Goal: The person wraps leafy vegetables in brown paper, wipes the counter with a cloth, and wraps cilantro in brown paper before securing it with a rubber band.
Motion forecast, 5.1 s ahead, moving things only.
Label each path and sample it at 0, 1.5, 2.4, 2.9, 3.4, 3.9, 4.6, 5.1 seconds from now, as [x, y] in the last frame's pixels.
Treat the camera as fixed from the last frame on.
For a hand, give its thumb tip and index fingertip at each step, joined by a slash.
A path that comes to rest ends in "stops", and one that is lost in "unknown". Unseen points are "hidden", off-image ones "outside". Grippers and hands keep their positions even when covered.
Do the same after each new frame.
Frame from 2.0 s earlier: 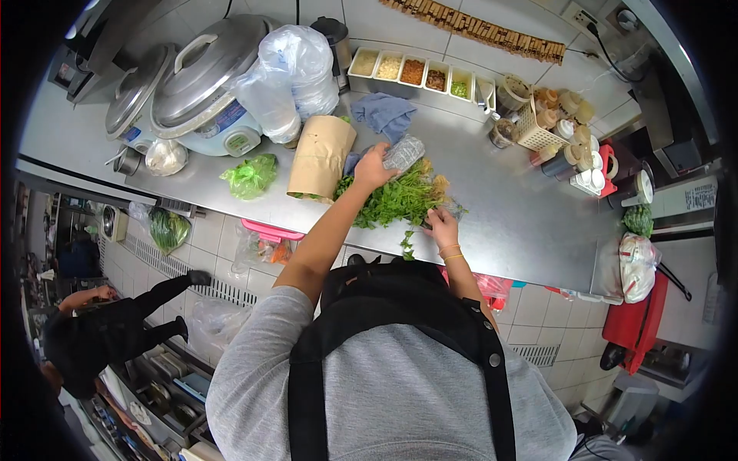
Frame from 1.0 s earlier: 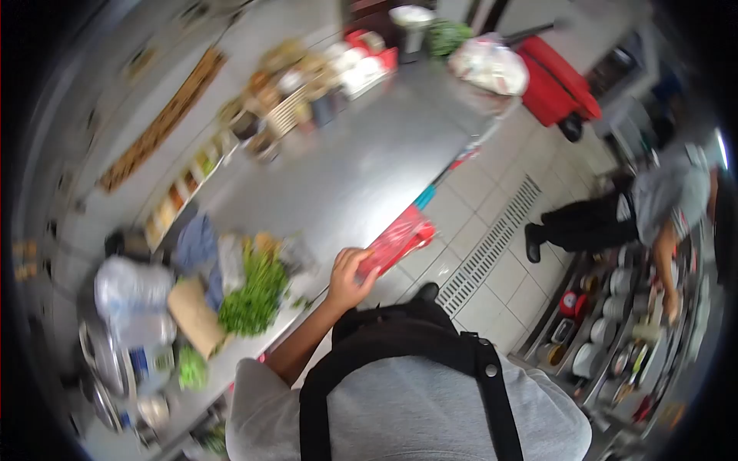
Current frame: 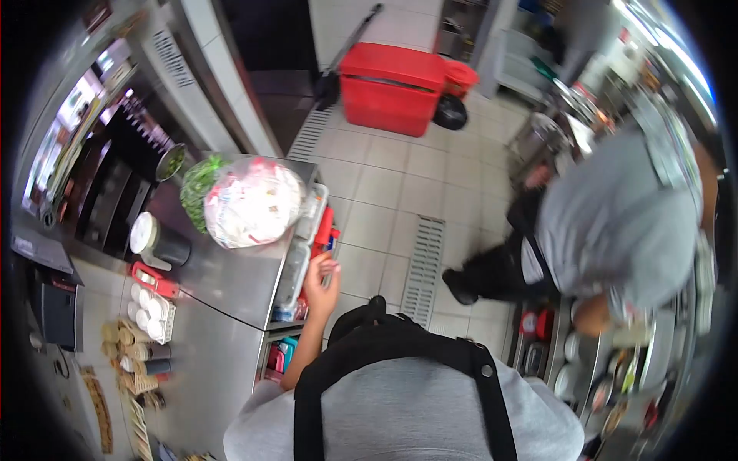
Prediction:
brown paper sheet: hidden hidden hidden hidden hidden hidden [174, 186] [204, 119]
left hand: [338, 264]/[329, 251] [226, 21]/[220, 17] [206, 31]/[208, 29] [193, 49]/[197, 46] [208, 64]/[215, 60] [217, 68]/[224, 64] [228, 43]/[234, 43] [250, 51]/[252, 56]
right hand: [450, 339]/[449, 335] [355, 104]/[357, 105] [225, 105]/[227, 104] [182, 138]/[181, 140] [189, 203]/[188, 208] [214, 233]/[216, 236] [172, 175]/[172, 178] [188, 121]/[190, 124]

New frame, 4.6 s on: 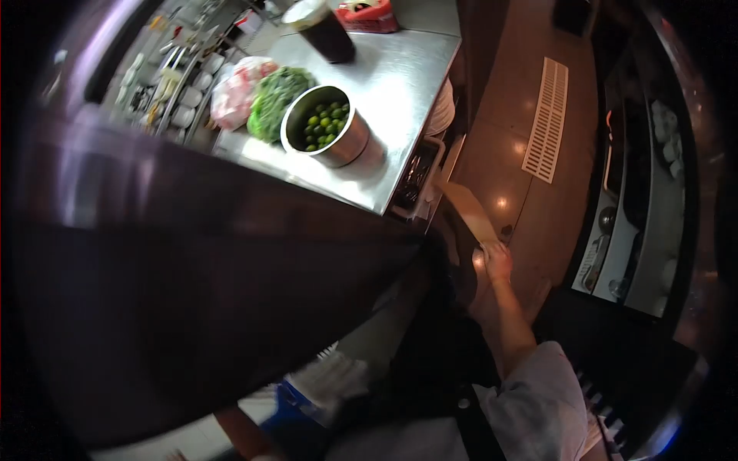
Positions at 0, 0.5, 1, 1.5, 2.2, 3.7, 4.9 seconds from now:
brown paper sheet: [468, 212] [375, 304] [280, 383] [189, 288] [159, 194] [340, 8] [337, 11]
left hand: [200, 380]/[196, 371] [181, 311]/[184, 300] [205, 375]/[196, 352] [194, 316]/[189, 306] [150, 223]/[150, 220] [269, 0]/outside outside
right hand: [484, 245]/[484, 239] [418, 347]/[414, 340] [245, 384]/[247, 379] [144, 293]/[145, 290] [151, 176]/[155, 158] [315, 3]/[317, 4] outside

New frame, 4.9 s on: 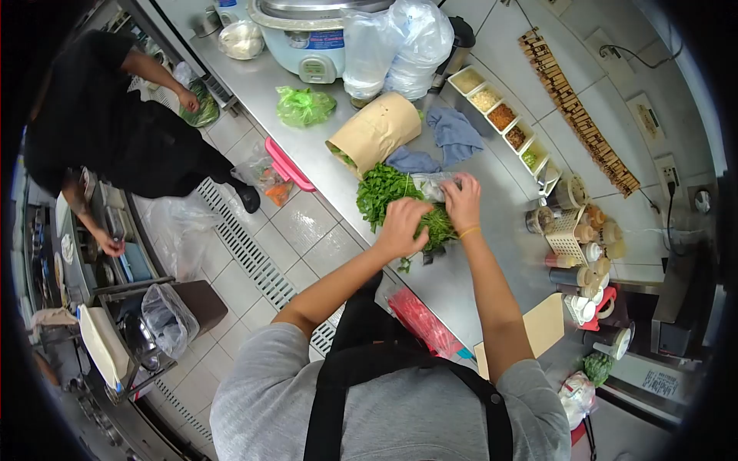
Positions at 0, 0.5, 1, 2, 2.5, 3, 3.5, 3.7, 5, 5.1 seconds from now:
bunch of cilantro: [394, 203] [400, 209] [385, 196] [492, 307] [500, 338] [504, 334] [511, 332] [523, 327] [522, 314] [521, 313]
clear plastic bottle: [434, 186] [424, 183] [435, 193] [556, 399] [540, 417] [543, 409] [555, 406] [558, 407] hidden hidden
left hand: [430, 229]/[432, 209] [435, 247]/[438, 244] [432, 197]/[434, 174] [510, 344]/[545, 337] [504, 377]/[540, 373] [502, 373]/[538, 363] [509, 380]/[543, 365] [504, 380]/[540, 376] [516, 364]/[547, 357] [516, 361]/[547, 356]
right hand: [445, 188]/[443, 181] [433, 187]/[432, 175] [441, 219]/[437, 174] [500, 367]/[531, 330] [501, 382]/[515, 366] [483, 384]/[495, 377] [507, 379]/[527, 373] [518, 376]/[530, 368] [520, 372]/[533, 361] [521, 375]/[531, 358]

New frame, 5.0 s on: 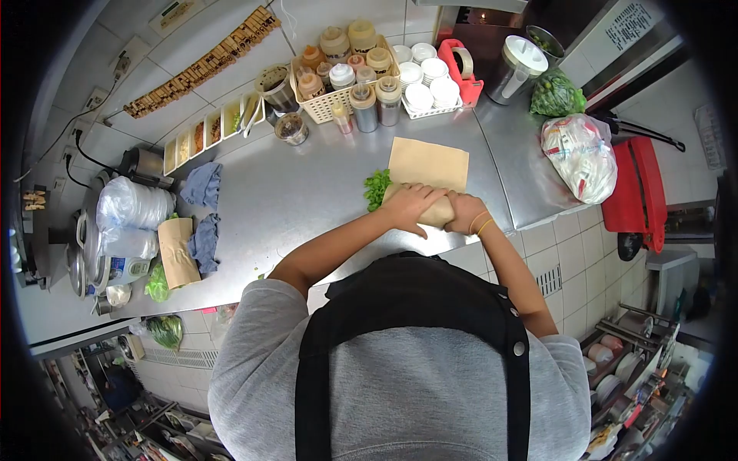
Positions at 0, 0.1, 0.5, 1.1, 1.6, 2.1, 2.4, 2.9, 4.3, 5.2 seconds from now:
bunch of cilantro: [378, 189] [376, 190] [372, 192] [368, 204] [366, 190] [368, 184] [370, 187] [407, 129] [434, 133] [419, 217]
brown paper sheet: [427, 182] [425, 182] [421, 187] [420, 193] [425, 187] [424, 190] [418, 189] [432, 169] [444, 175] [458, 195]
left hand: [426, 228]/[446, 184] [424, 226]/[445, 181] [428, 222]/[435, 169] [428, 224]/[438, 184] [430, 204]/[430, 166] [433, 202]/[429, 146] [433, 204]/[431, 150] [444, 192]/[442, 160] [444, 237]/[460, 205] [474, 208]/[465, 159]
right hand: [448, 224]/[451, 197] [451, 225]/[447, 199] [447, 220]/[438, 188] [445, 215]/[434, 191] [431, 169]/[436, 155] [440, 174]/[441, 171] [436, 197]/[444, 174] [438, 204]/[452, 182] [438, 218]/[462, 202] [549, 134]/[549, 106]

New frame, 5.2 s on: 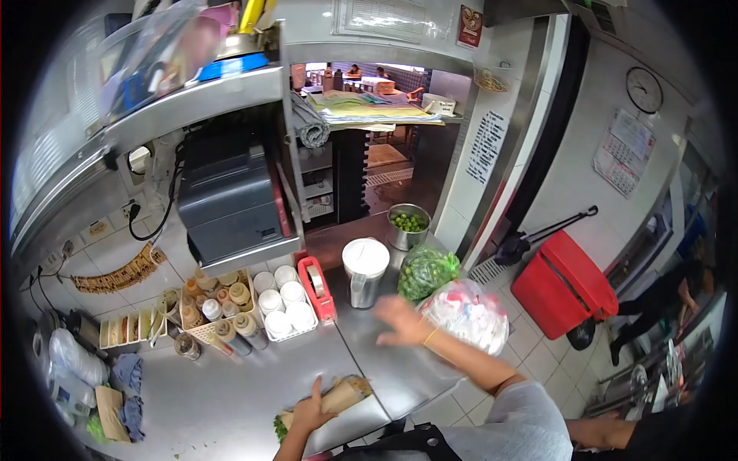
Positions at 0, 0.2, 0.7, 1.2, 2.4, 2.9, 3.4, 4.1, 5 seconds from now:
bunch of cilantro: [281, 428] [289, 436] [302, 433] hidden hidden hidden hidden hidden [320, 385]
brown paper sheet: [334, 400] [331, 394] [327, 385] [328, 377] [328, 378] [329, 377] [328, 378] [328, 377] [377, 376]
left hand: [337, 415]/[317, 376] [338, 409]/[307, 376] [337, 401]/[299, 377] [333, 393]/[301, 373] [333, 393]/[303, 374] [332, 394]/[303, 373] [333, 394]/[303, 375] [334, 393]/[301, 374] [368, 389]/[366, 353]
right hand: [382, 340]/[376, 313] [451, 194]/[454, 172] [490, 59]/[499, 62] [491, 52]/[497, 56] [473, 61]/[486, 63] [479, 61]/[484, 63] [484, 58]/[491, 60] [489, 65]/[496, 65] [446, 337]/[437, 329]

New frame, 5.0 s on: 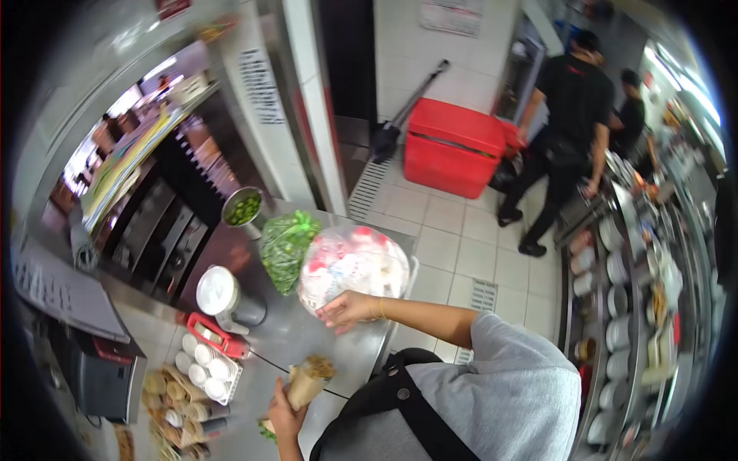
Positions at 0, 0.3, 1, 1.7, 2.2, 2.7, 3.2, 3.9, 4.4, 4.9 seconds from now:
bunch of cilantro: [266, 430] [273, 372] [296, 344] [402, 241] [409, 245] [417, 247] [407, 244] [401, 231] [353, 243] [273, 316]
brown paper sheet: [302, 387] [335, 373] [356, 366] [369, 298] [375, 298] [383, 299] [372, 300] [359, 298] [332, 321] [313, 365]
rubber band: hidden hidden hidden [357, 339] [357, 340] [361, 340] [361, 337] [310, 349] [326, 336] [307, 354]
left hand: [307, 402]/[276, 378] [331, 382]/[338, 352] [354, 373]/[371, 348] [359, 354]/[335, 336] [352, 354]/[337, 342] [363, 350]/[348, 339] [353, 339]/[333, 329] [268, 334]/[259, 326] [282, 344]/[269, 342] [281, 356]/[269, 355]
right hand: [327, 320]/[317, 312] [358, 379]/[355, 361] [378, 387]/[354, 366] [336, 325]/[361, 307] [339, 326]/[368, 308] [346, 325]/[376, 310] [339, 324]/[369, 306] [331, 332]/[359, 290] [314, 359]/[329, 315] [317, 375]/[309, 365]

